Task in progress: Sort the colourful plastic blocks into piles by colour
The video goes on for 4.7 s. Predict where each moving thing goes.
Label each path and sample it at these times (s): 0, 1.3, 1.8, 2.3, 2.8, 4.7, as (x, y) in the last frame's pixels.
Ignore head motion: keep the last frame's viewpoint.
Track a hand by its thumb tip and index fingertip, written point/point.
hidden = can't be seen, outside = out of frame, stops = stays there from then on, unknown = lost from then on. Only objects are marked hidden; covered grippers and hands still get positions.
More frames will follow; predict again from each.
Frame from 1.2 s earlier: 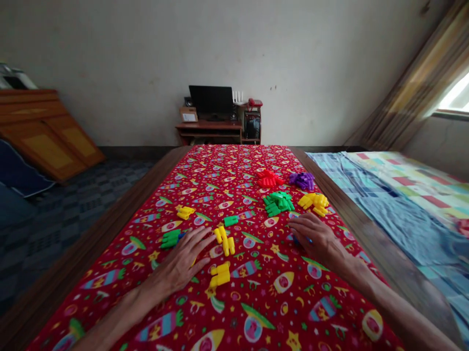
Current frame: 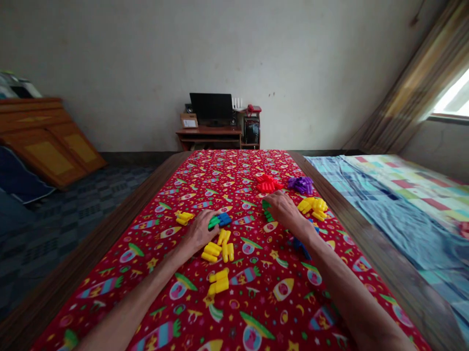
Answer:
blue block: (224, 219) (220, 220) (224, 221) (243, 214) (291, 234) hidden
green three-tube block: (213, 223) (208, 224) (213, 226) (216, 232) (215, 233) hidden
yellow block: (212, 252) (212, 252) (212, 252) (212, 252) (212, 252) (220, 243)
left hand: (215, 224)/(220, 216) (210, 225)/(217, 218) (223, 227)/(224, 216) (227, 229)/(231, 226) (221, 235)/(227, 230) (219, 251)/(224, 240)
right hand: (270, 206)/(265, 207) (274, 204)/(269, 208) (242, 223)/(235, 221) (252, 216)/(252, 218) (298, 230)/(291, 236) unknown

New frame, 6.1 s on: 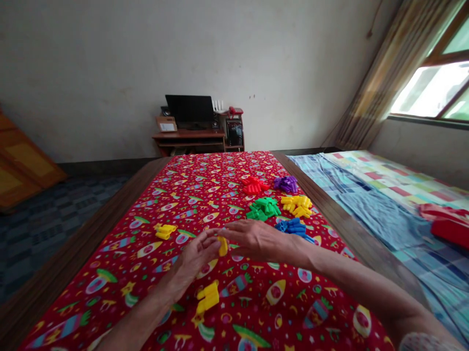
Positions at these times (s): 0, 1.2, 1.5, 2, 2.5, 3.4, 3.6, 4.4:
yellow block: (165, 231) (165, 231) (165, 231) (165, 231) (168, 231) (235, 236) (264, 208) hidden
yellow block: (208, 296) (220, 245) (224, 247) (289, 198) hidden hidden hidden hidden
left hand: (221, 240)/(222, 231) (226, 252)/(223, 233) (228, 255)/(225, 232) (209, 236)/(214, 232) (171, 234)/(174, 228) (228, 250)/(231, 237) (224, 249)/(230, 245) (215, 243)/(220, 244)
right hand: (234, 246)/(224, 238) (244, 238)/(234, 231) (226, 260)/(212, 248) (287, 204)/(281, 192) (297, 199)/(294, 194) (245, 234)/(242, 235) (275, 210)/(272, 209) (300, 191)/(299, 195)

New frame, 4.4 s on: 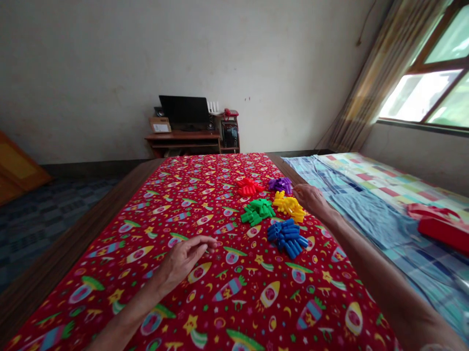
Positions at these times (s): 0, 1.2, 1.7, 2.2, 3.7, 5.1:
green three-tube block: (183, 253) (183, 253) (183, 253) (202, 249) hidden hidden
left hand: (208, 246)/(214, 247) (211, 251)/(218, 252) (182, 233)/(187, 230) (208, 260)/(210, 242) (207, 245)/(211, 246) (186, 239)/(193, 239)
right hand: (294, 192)/(293, 196) (308, 204)/(303, 207) (295, 210)/(296, 216) (239, 260)/(230, 253) unknown

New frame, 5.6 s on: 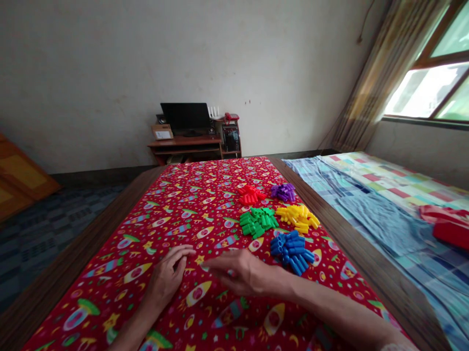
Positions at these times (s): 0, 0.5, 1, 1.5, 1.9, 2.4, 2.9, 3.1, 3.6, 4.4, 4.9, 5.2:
heap of mixed colourful blocks: hidden hidden (269, 221) (240, 223) (227, 230) (226, 224) (221, 229) (212, 232) (183, 259) (173, 264) (155, 267) (151, 273)
left hand: (186, 255)/(193, 255) (211, 265)/(222, 253) (301, 258)/(299, 255) (226, 242)/(230, 237) (276, 256)/(282, 243) (258, 238)/(259, 234) (238, 246)/(242, 240) (208, 247)/(214, 236) (162, 261)/(161, 238) (126, 267)/(131, 242) (144, 227)/(158, 220) (122, 244)/(136, 231)
right hand: (220, 270)/(207, 263) (313, 189)/(298, 198) (278, 198)/(265, 206) (291, 170)/(280, 173) (274, 175)/(266, 182) (244, 175)/(238, 179) (237, 186)/(230, 192) (260, 191)/(252, 195) (196, 209)/(191, 218) (233, 250)/(222, 221) (172, 276)/(163, 236) (188, 217)/(186, 205)

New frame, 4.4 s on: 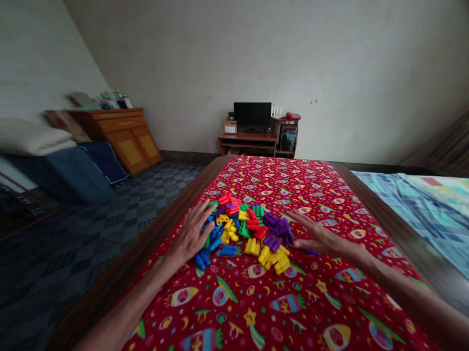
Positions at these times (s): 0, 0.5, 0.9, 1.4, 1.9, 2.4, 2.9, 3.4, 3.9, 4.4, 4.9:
heap of mixed colourful blocks: (242, 234) (225, 231) (222, 235) (218, 244) (215, 246) (218, 240) (224, 229) (226, 232) (225, 234) (231, 235) (246, 240)
left hand: (212, 223)/(215, 206) (224, 198)/(229, 196) (211, 206)/(215, 199) (214, 204)/(217, 196) (227, 200)/(231, 200) (205, 291)/(210, 252) (209, 215)/(210, 197) (208, 232)/(208, 213) (222, 186)/(229, 188) (255, 184)/(258, 188) (276, 220)/(283, 212)
right hand: (294, 244)/(285, 214) (236, 244)/(235, 209) (255, 200)/(253, 190) (235, 219)/(228, 207) (222, 241)/(221, 227) (250, 256)/(245, 227) (251, 198)/(248, 190) (253, 204)/(246, 202) (322, 219)/(319, 212) stops

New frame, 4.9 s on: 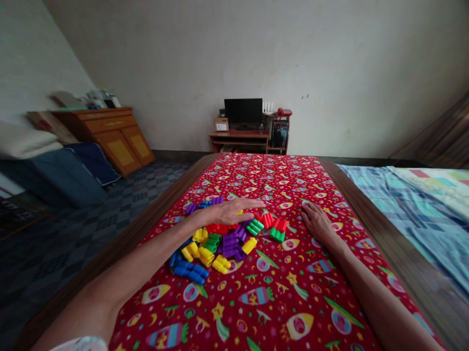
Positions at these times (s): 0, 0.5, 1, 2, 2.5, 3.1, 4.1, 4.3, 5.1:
heap of mixed colourful blocks: (220, 239) (227, 236) (243, 238) (254, 238) (265, 232) (263, 239) (256, 244) stops
green block: hidden hidden hidden hidden hidden hidden (292, 207) (289, 209) (327, 191)
left hand: (250, 217)/(259, 210) (212, 206)/(221, 202) (245, 188)/(252, 189) (235, 280)/(229, 229) (242, 199)/(243, 187) (266, 196)/(268, 196) (234, 202)/(239, 201) (239, 200)/(244, 195) (260, 214)/(261, 215)
right hand: (302, 212)/(298, 208) (302, 212)/(298, 209) (301, 211)/(298, 209) (301, 212)/(298, 208) (304, 205)/(297, 202) (276, 224)/(270, 213) (298, 211)/(296, 213) (293, 212)/(292, 214) (326, 193)/(325, 196)

